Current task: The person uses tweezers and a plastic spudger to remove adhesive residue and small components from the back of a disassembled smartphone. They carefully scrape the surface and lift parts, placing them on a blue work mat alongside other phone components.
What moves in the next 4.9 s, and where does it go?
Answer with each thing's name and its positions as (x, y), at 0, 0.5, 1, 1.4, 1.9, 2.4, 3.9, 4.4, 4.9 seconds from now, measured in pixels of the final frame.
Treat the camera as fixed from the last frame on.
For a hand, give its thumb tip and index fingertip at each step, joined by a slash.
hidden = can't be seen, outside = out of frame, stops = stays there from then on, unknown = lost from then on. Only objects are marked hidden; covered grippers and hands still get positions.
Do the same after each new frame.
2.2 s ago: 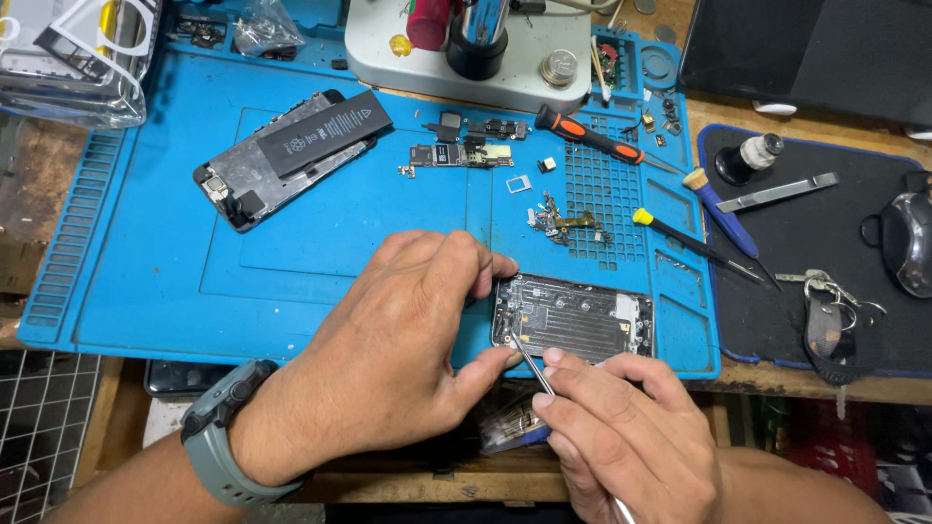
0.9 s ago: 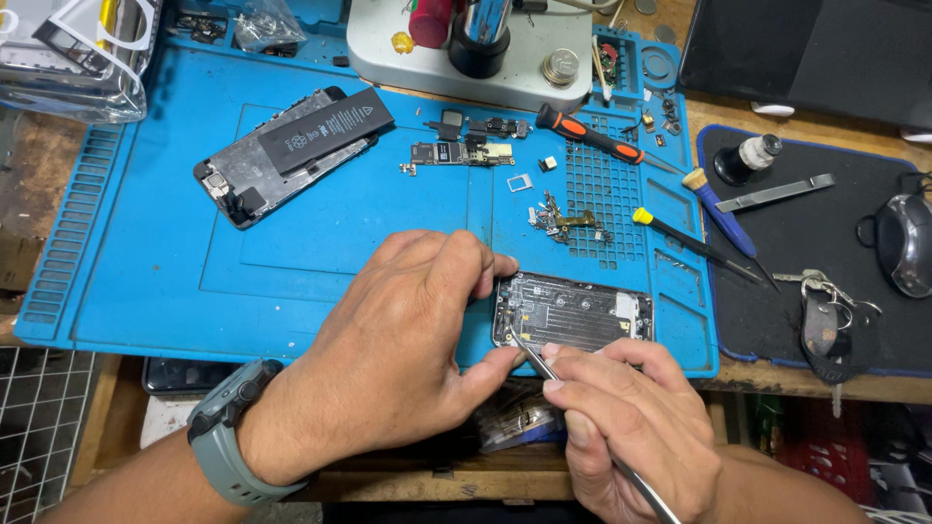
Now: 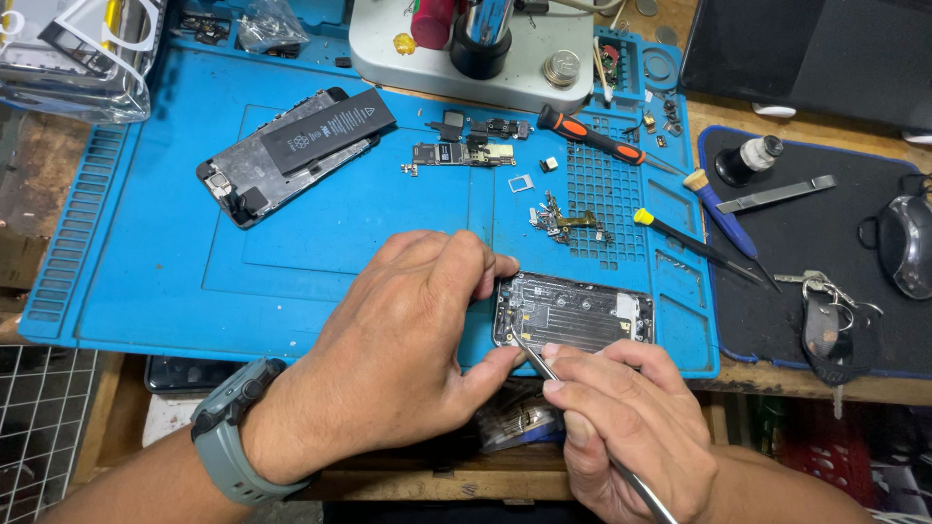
metal tweezers: (588, 425) (590, 426) (581, 424) (623, 428) (597, 429) (586, 427) (651, 353) (645, 346) (641, 364)
left hand: (513, 355)/(495, 281) (515, 358)/(497, 281) (513, 357)/(496, 283) (514, 362)/(495, 285) (512, 361)/(495, 287) (513, 359)/(498, 280) (516, 362)/(489, 294) (512, 361)/(501, 285) (510, 359)/(516, 276)
right hand: (573, 402)/(562, 381) (573, 402)/(562, 381) (567, 407)/(560, 384) (591, 392)/(576, 373) (574, 401)/(564, 384) (568, 400)/(561, 383) (609, 366)/(585, 341) (613, 369)/(588, 345) (602, 371)/(578, 347)

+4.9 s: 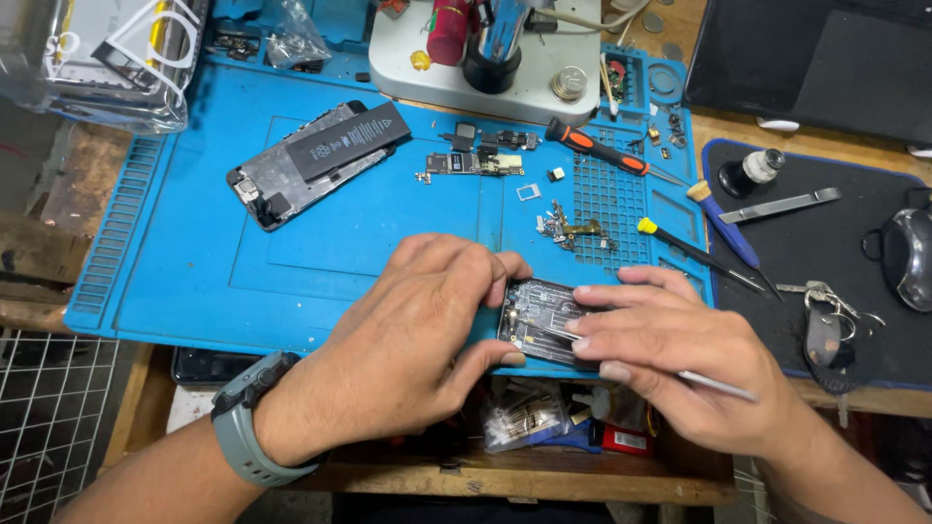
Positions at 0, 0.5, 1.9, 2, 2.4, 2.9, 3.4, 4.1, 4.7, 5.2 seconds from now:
empty phone back housing: (561, 326) (554, 355) (557, 359) (555, 359) (548, 357) (552, 361) (547, 357) (546, 351) (566, 362) (579, 364)
metal tweezers: (641, 362) (620, 399) (629, 378) (631, 374) (609, 404) (625, 387) (609, 405) (603, 416) (640, 347) (653, 312)
left hand: (512, 354)/(518, 274) (480, 302)/(500, 264) (502, 347)/(475, 311) unknown
right hand: (602, 369)/(579, 345) (575, 384)/(571, 347) (585, 371)/(576, 344) (584, 365)/(572, 340) (570, 375)/(560, 358) (579, 361)/(571, 346) (571, 373)/(560, 356) (563, 381)/(557, 363) (601, 332)/(582, 320) (617, 306)/(588, 302)

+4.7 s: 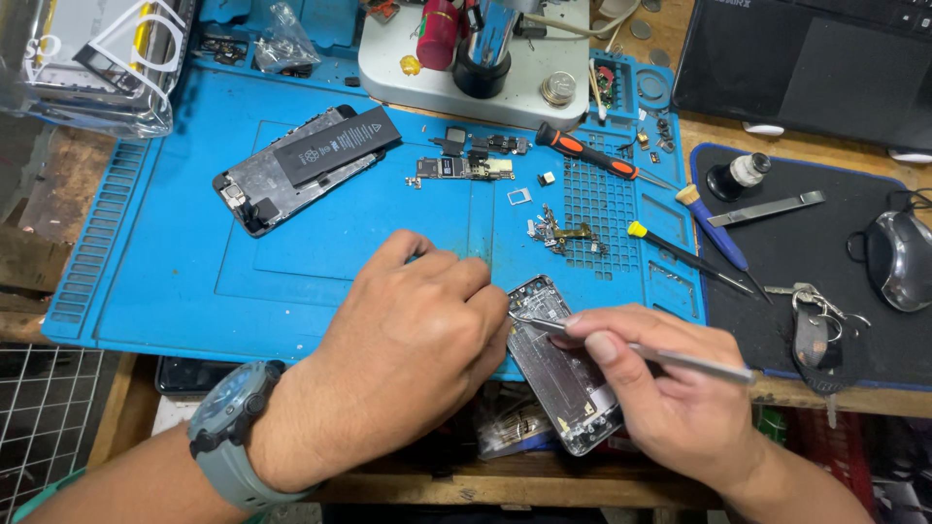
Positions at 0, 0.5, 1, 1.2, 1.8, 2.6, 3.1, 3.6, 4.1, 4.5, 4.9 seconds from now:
metal tweezers: (635, 349) (644, 314) (678, 309) (718, 331) (589, 378) (585, 373) (581, 372) (578, 373) (586, 378) stops
left hand: (500, 334)/(476, 332) (490, 341)/(486, 336) (499, 332)/(493, 323) (494, 330)/(487, 320) (486, 325)/(489, 315) (487, 321)/(488, 318) (489, 321)/(491, 317) (499, 313)/(498, 309) (506, 227)/(510, 222) (556, 230)/(558, 226) (541, 222)/(556, 214)
right hand: (596, 335)/(577, 323) (611, 309)/(582, 305) (662, 300)/(627, 304) (716, 313)/(671, 319) (558, 366)/(571, 309) (556, 363)/(565, 308) (552, 359)/(561, 305) (552, 361)/(560, 304) (556, 357)/(561, 308) (557, 359)/(570, 307) (558, 362)/(568, 311)

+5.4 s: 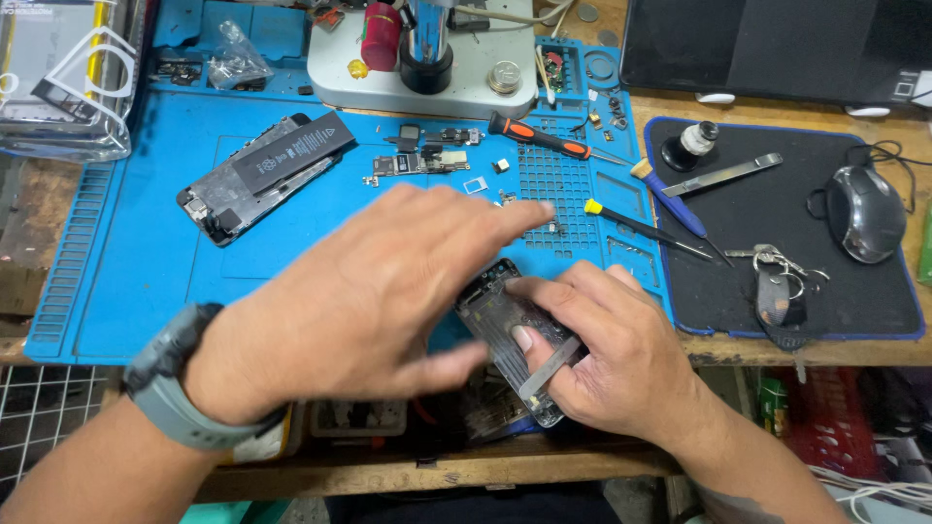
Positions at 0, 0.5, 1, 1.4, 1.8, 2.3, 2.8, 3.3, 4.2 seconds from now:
empty phone back housing: (517, 341) (514, 339) (481, 322) (488, 317) (483, 318) (477, 321) (469, 309) stops
metal tweezers: (550, 367) (595, 394) (601, 350) (609, 352) (611, 300) (623, 278) (624, 271) (609, 267) (609, 267)
black screwdriver with yellow cap: (647, 230) (647, 230) (647, 230) (647, 230) (647, 230) (647, 230) (647, 230) (604, 210) (510, 228)
left hand: (472, 345)/(527, 218) (498, 381)/(515, 223) (442, 377)/(425, 254) (443, 370)/(420, 280) (439, 375)/(414, 278) (437, 377)/(407, 276) (435, 364)/(398, 269) (437, 365)/(409, 268) (435, 361)/(418, 272)
right hand: (525, 338)/(519, 288) (558, 335)/(563, 295) (555, 405)/(555, 271) (555, 378)/(559, 284) (574, 344)/(595, 273) (589, 314)/(623, 254) (609, 278)/(625, 234) (631, 218)/(641, 205) (535, 259)/(565, 185)

